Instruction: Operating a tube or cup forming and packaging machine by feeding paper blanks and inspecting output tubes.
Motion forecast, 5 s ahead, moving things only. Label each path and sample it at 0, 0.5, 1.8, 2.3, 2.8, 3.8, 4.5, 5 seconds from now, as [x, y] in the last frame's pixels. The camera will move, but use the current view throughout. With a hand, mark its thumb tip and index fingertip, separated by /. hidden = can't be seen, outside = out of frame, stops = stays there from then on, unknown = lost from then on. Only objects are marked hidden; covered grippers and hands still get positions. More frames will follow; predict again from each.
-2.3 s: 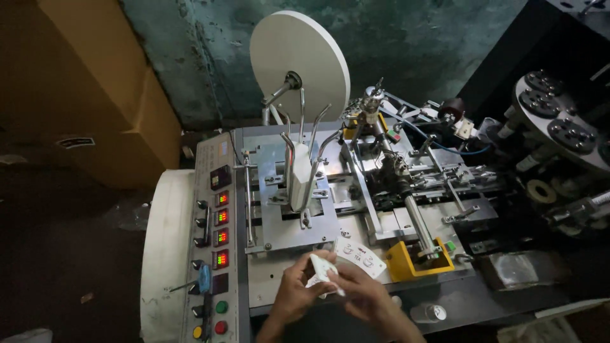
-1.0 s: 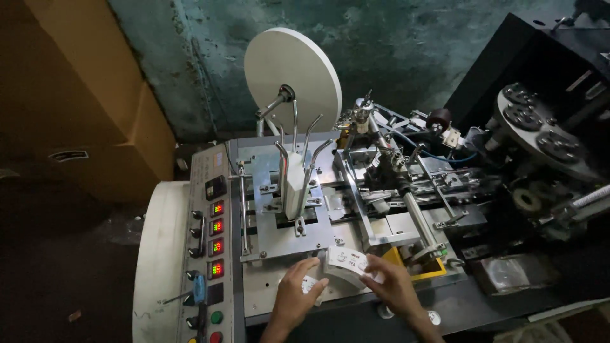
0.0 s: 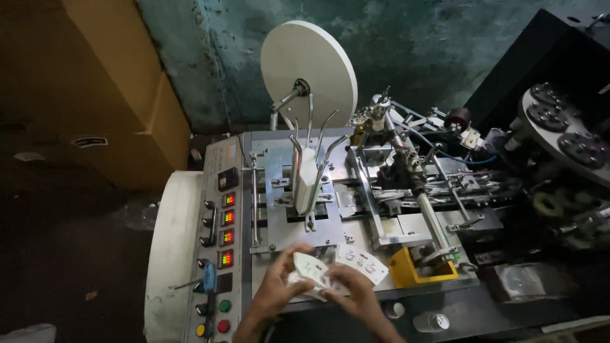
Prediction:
bunch of printed paper cup blanks: [362, 262] [356, 260] [304, 283] [313, 285] hidden hidden hidden hidden
bunch of printed paper cup blanks: hidden hidden [363, 265] [359, 259] [330, 274] [296, 284] [312, 266] [312, 266]
left hand: [316, 283]/[307, 249] [322, 290]/[314, 265] [293, 298]/[297, 268] [322, 290]/[311, 257] [338, 286]/[333, 260] [276, 297]/[279, 273] [316, 282]/[308, 256] [349, 275]/[338, 250]
right hand: [326, 293]/[330, 282] [366, 280]/[370, 269] [317, 301]/[319, 291] [371, 275]/[374, 265] [343, 294]/[338, 282] [362, 315]/[355, 301] [365, 283]/[367, 268] [371, 279]/[372, 267]

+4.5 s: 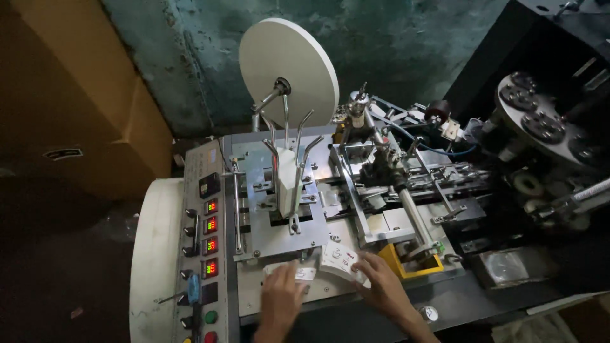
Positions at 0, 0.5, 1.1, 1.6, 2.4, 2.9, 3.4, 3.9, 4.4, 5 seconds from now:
bunch of printed paper cup blanks: [342, 259] [349, 261] [341, 269] [315, 261] [285, 266] [276, 271] [295, 267] [292, 275] stops
bunch of printed paper cup blanks: hidden hidden hidden hidden [361, 262] [361, 262] [361, 262] [361, 262] [361, 262] [348, 262]
left hand: [306, 285]/[295, 260] [338, 276]/[326, 251] [343, 287]/[326, 250] [319, 264]/[316, 255] [289, 276]/[280, 247] [268, 269]/[259, 249] [297, 267]/[292, 250] [289, 295]/[267, 264] [283, 286]/[271, 263] [327, 292]/[311, 255]
right hand: [354, 283]/[355, 267] [360, 279]/[361, 266] [361, 293]/[357, 263] [327, 279]/[333, 273] [303, 295]/[298, 274] [307, 290]/[306, 274] [312, 285]/[321, 280] [310, 286]/[310, 276] [316, 293]/[313, 275] [365, 285]/[365, 263]

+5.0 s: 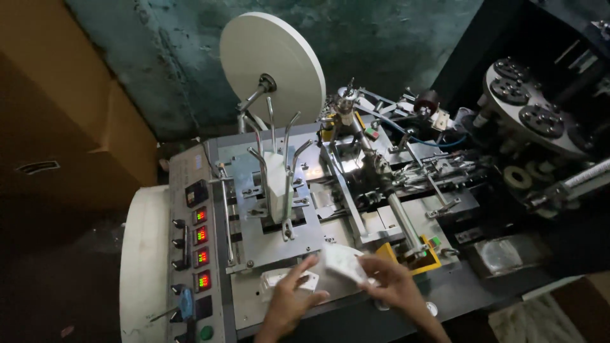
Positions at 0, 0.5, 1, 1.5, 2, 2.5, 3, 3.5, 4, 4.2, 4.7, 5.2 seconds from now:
bunch of printed paper cup blanks: [344, 263] [308, 263] [291, 281] [300, 274] hidden hidden hidden hidden hidden hidden hidden hidden
bunch of printed paper cup blanks: hidden hidden [358, 264] [356, 250] [312, 280] [289, 276] [284, 277] [284, 277] [284, 277] hidden hidden hidden
bunch of printed paper cup blanks: hidden hidden hidden hidden [355, 263] [355, 263] [351, 260] [345, 255] [346, 259] [319, 279] [301, 266] [296, 277]
bunch of printed paper cup blanks: hidden hidden hidden hidden hidden hidden hidden hidden hidden [355, 261] [355, 261] [344, 254]
left hand: [325, 296]/[307, 259] [311, 270]/[308, 259] [282, 298]/[264, 274] [300, 284]/[287, 263] [323, 292]/[317, 266] [285, 293]/[263, 266] [280, 291]/[261, 270] [323, 284]/[309, 256] [324, 288]/[310, 256] [328, 293]/[314, 253] [308, 276]/[299, 249] [295, 285]/[285, 265]
right hand: [363, 285]/[361, 263] [322, 288]/[326, 277] [306, 298]/[307, 283] [371, 272]/[373, 264] [325, 301]/[319, 285] [309, 294]/[309, 282] [356, 279]/[357, 266] [360, 277]/[361, 263] [362, 280]/[363, 267] [336, 303]/[334, 275] [319, 287]/[322, 276] [342, 281]/[342, 264]

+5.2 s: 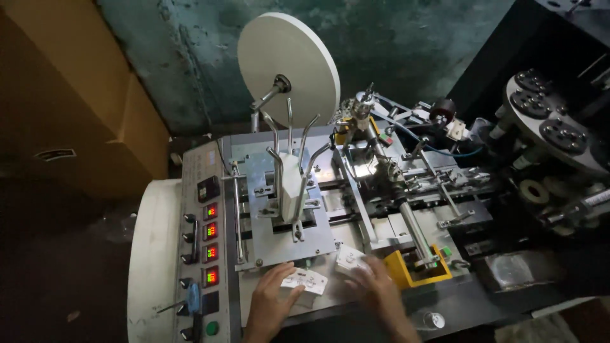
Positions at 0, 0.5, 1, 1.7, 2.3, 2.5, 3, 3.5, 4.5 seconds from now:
bunch of printed paper cup blanks: [354, 260] [336, 279] [321, 276] [304, 267] [300, 278] [310, 278] [303, 287] [309, 282] hidden
bunch of printed paper cup blanks: hidden hidden [367, 275] [367, 275] [367, 275] [367, 275] [367, 275] [361, 264] [277, 261]
left hand: [302, 288]/[293, 267] [341, 292]/[324, 252] [330, 293]/[313, 243] [314, 275]/[307, 254] [302, 286]/[294, 262] [307, 283]/[302, 271] [303, 298]/[289, 269] [330, 296]/[320, 263] [272, 266]/[260, 242]
right hand: [349, 287]/[350, 270] [356, 303]/[352, 277] [335, 319]/[332, 281] [324, 290]/[327, 278] [315, 310]/[317, 281] [319, 298]/[326, 287] [318, 295]/[318, 281] [370, 285]/[373, 275] [319, 294]/[319, 276]

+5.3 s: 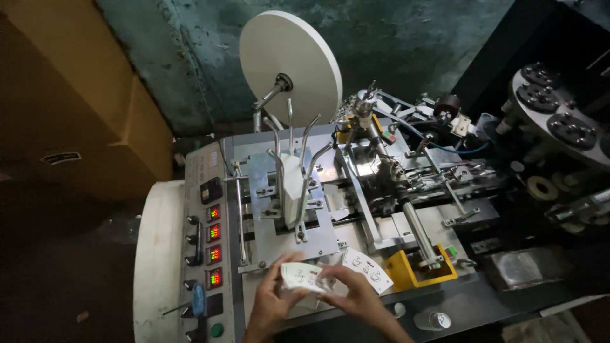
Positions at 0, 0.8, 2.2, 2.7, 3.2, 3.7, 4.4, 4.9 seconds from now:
bunch of printed paper cup blanks: [367, 270] [364, 265] [313, 278] [311, 278] hidden hidden hidden hidden
bunch of printed paper cup blanks: hidden hidden [359, 265] [359, 267] [323, 275] [305, 275] [301, 277] hidden
bunch of printed paper cup blanks: hidden hidden hidden hidden hidden [370, 267] [356, 266] [320, 270]
left hand: [309, 290]/[295, 254] [331, 290]/[323, 265] [312, 289]/[305, 255] [338, 286]/[323, 257] [335, 284]/[329, 264] [299, 290]/[294, 253] [336, 289]/[322, 255] [325, 274]/[323, 261]
right hand: [320, 296]/[323, 280] [375, 285]/[377, 268] [371, 283]/[375, 277] [372, 285]/[377, 276] [336, 302]/[333, 283] [321, 287]/[321, 272] [369, 286]/[370, 265] [335, 291]/[335, 276]

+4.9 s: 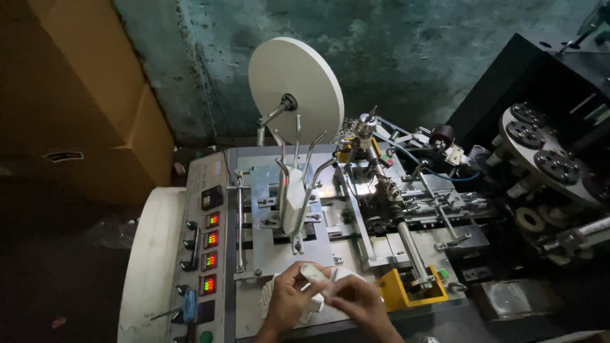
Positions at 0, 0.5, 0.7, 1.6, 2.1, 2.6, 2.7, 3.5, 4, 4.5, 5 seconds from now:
bunch of printed paper cup blanks: [319, 279] [300, 288] [303, 287] hidden hidden hidden hidden hidden hidden hidden hidden
bunch of printed paper cup blanks: hidden [362, 290] [359, 283] [321, 280] [297, 289] [310, 287] hidden hidden hidden hidden hidden
bunch of printed paper cup blanks: hidden hidden hidden hidden [359, 291] [360, 276] [352, 279] [321, 276] [322, 272] [321, 277] [313, 278]
left hand: [324, 283]/[322, 271] [288, 302]/[293, 269] [291, 297]/[291, 261] [329, 282]/[326, 273] [286, 301]/[287, 269] [317, 292]/[307, 260] [332, 300]/[320, 264] [322, 284]/[323, 273] [324, 287]/[318, 249] [328, 298]/[320, 250] [323, 292]/[319, 264]
right hand: [332, 303]/[333, 288] [313, 306]/[314, 294] [337, 299]/[339, 288] [330, 304]/[334, 291] [311, 305]/[314, 292] [369, 298]/[372, 289] [365, 301]/[366, 283] [336, 292]/[348, 282] [331, 303]/[335, 281] [325, 316]/[316, 289] [322, 316]/[316, 290]

